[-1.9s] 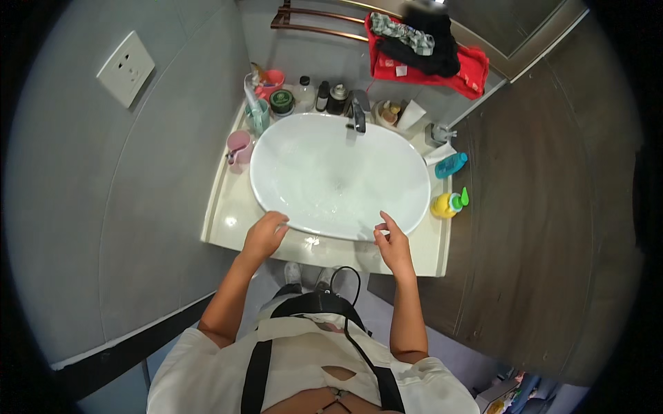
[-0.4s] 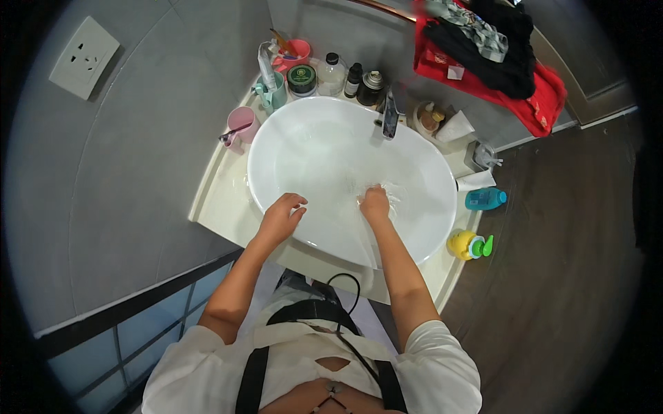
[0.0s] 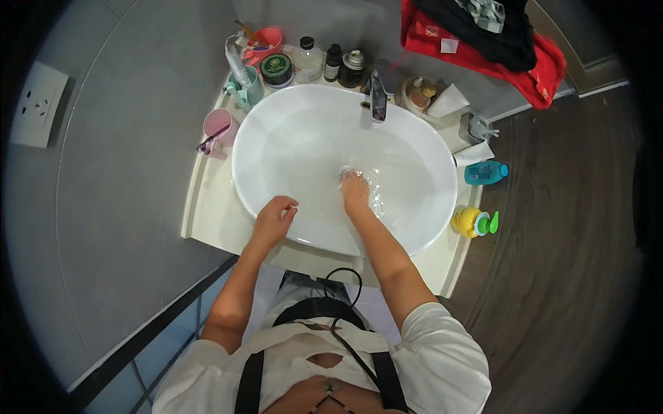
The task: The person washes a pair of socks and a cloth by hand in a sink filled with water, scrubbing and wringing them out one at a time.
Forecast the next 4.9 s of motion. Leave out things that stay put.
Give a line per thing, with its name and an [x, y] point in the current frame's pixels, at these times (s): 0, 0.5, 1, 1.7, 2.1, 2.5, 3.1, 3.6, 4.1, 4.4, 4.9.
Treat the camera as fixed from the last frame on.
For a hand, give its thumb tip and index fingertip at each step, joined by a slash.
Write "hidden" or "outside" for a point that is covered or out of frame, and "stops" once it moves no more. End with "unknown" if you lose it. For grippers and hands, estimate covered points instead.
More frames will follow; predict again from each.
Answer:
grey-green checkered cloth: [483, 13] [483, 13] [483, 13] [483, 13] [483, 13] [483, 13] [483, 13] outside [357, 32] [283, 197] [251, 211]
left hand: [292, 210]/[294, 204] [293, 211]/[295, 205] [287, 212]/[288, 207] [287, 204]/[287, 195] [286, 202]/[286, 194] [275, 196]/[277, 188] [287, 192]/[289, 184] [266, 201]/[269, 195] [292, 183]/[301, 173] [260, 168]/[287, 159] [230, 194]/[247, 186]
right hand: [347, 180]/[349, 177] [336, 176]/[337, 176] [345, 174]/[346, 172] [399, 177]/[395, 172] [429, 161]/[430, 150] [435, 134]/[442, 111] [473, 58]/[481, 38] [473, 35]/[480, 21] [418, 98]/[421, 61] [319, 213]/[312, 200] [346, 179]/[348, 177]

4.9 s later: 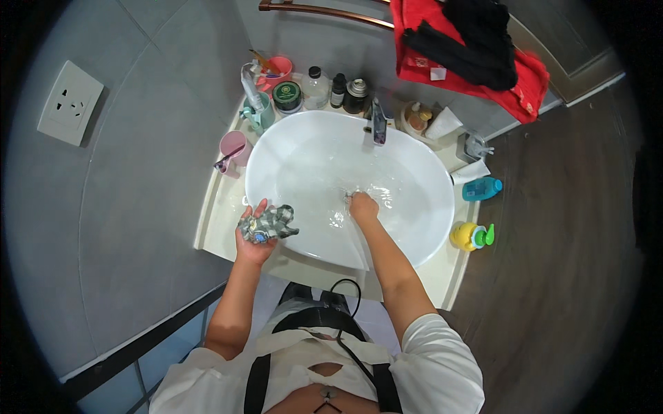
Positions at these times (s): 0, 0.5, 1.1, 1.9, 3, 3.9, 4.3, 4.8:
grey-green checkered cloth: [267, 224] [265, 230] [268, 226] [265, 226] [246, 231] [233, 294] [225, 299] [217, 268]
left hand: [247, 208]/[263, 202] [245, 213]/[260, 206] [249, 210]/[263, 202] [246, 212]/[258, 205] [229, 216]/[240, 209] [215, 284]/[224, 276] [208, 293]/[213, 283] [201, 258]/[209, 250]
right hand: [354, 199]/[356, 198] [358, 194]/[365, 189] [355, 194]/[358, 192] [397, 196]/[394, 198] [271, 207]/[276, 185] [351, 247]/[350, 235] [356, 237]/[359, 228] [289, 226]/[299, 216]

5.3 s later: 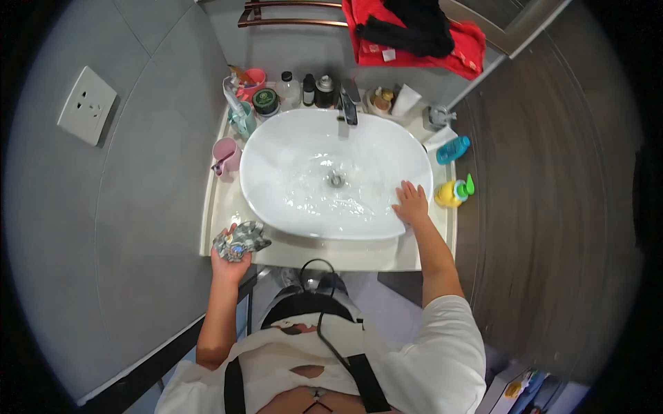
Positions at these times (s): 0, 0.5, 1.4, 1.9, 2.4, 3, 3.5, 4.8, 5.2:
grey-green checkered cloth: [240, 240] [255, 241] [265, 233] [249, 244] [255, 246] [265, 252] [260, 254] [271, 246] [272, 245]
left hand: [221, 234]/[227, 226] [236, 232]/[239, 227] [242, 221]/[249, 219] [229, 233]/[237, 231] [237, 233]/[243, 232] [246, 238]/[252, 239] [240, 239]/[248, 238] [253, 228]/[260, 229] [254, 229]/[261, 228]
right hand: [394, 206]/[398, 189] [360, 186]/[357, 167] [309, 142]/[309, 121] [249, 173]/[254, 152] [349, 224]/[344, 213] [366, 164]/[359, 147] [291, 130]/[300, 108] [349, 234]/[348, 225] [398, 176]/[400, 154]

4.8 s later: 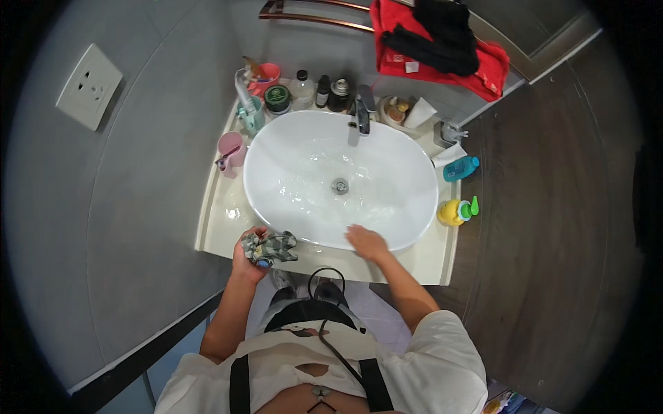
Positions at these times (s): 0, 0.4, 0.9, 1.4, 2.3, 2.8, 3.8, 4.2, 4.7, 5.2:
grey-green checkered cloth: [269, 248] [270, 246] [272, 252] [263, 259] [262, 257] [280, 253] [308, 185] [319, 147] [352, 146] [355, 148]
left hand: [253, 228]/[259, 229] [253, 229]/[261, 229] [254, 236]/[262, 235] [244, 244]/[251, 244] [244, 240]/[252, 240] [262, 237]/[269, 236] [285, 175]/[296, 173] [294, 131]/[309, 134] [332, 128]/[341, 131] [337, 131]/[339, 131]
right hand: [348, 242]/[348, 233] [402, 188]/[408, 166] [371, 171]/[364, 152] [303, 183]/[299, 171] [332, 203]/[338, 185] [323, 208]/[333, 187] [379, 146]/[373, 145] [380, 101]/[374, 102] [377, 149]/[369, 148] [379, 147]/[375, 145]

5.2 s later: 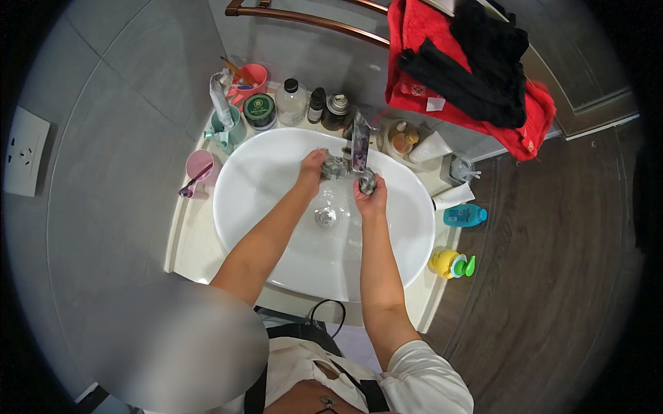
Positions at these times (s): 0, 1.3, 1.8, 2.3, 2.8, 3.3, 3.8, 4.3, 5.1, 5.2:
grey-green checkered cloth: [347, 173] [339, 186] [323, 193] [347, 198] [338, 192] [336, 176] [341, 182] [347, 191] [349, 186] [348, 186]
left hand: [327, 152]/[331, 152] [326, 161]/[324, 168] [313, 161]/[326, 162] [317, 182]/[317, 178] [326, 163]/[334, 169] [318, 154]/[326, 158] [338, 156]/[349, 163] [342, 176]/[344, 184] [320, 173]/[325, 164] [320, 176]/[325, 166]
right hand: [375, 174]/[371, 172] [356, 177]/[350, 183] [359, 178]/[342, 176] [372, 183]/[354, 181] [366, 189]/[355, 188] [365, 168]/[358, 166] [349, 181]/[349, 177] [359, 169]/[359, 172] [367, 195]/[365, 180] [363, 199]/[366, 178]

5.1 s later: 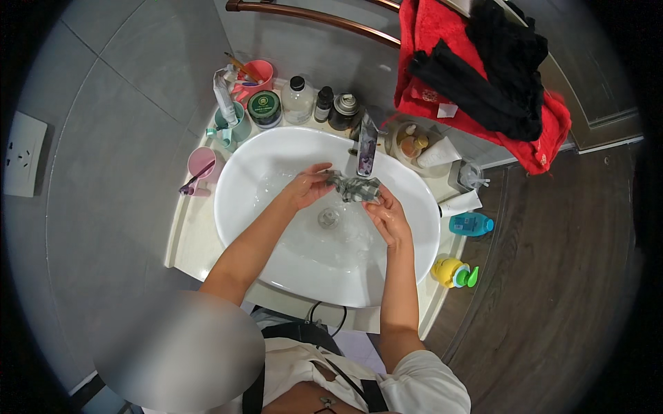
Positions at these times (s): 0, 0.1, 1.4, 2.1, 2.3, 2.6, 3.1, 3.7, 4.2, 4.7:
grey-green checkered cloth: [355, 188] [354, 188] [337, 191] [347, 180] [352, 183] [342, 187] [352, 191] [347, 179] [353, 188] [356, 187]
left hand: [326, 174]/[331, 164] [325, 176]/[332, 166] [325, 163]/[337, 166] [323, 163]/[326, 166] [330, 159]/[344, 164] [336, 159]/[349, 173] [351, 169]/[353, 178] [343, 165]/[344, 161] [355, 168]/[356, 176] [358, 192]/[353, 177]
right hand: [372, 199]/[372, 183] [368, 203]/[372, 181] [365, 199]/[359, 197] [351, 184]/[354, 172] [366, 178]/[368, 171] [340, 188]/[340, 192] [368, 173]/[366, 174] [360, 174]/[365, 175] [363, 174]/[359, 176] [380, 170]/[364, 175]

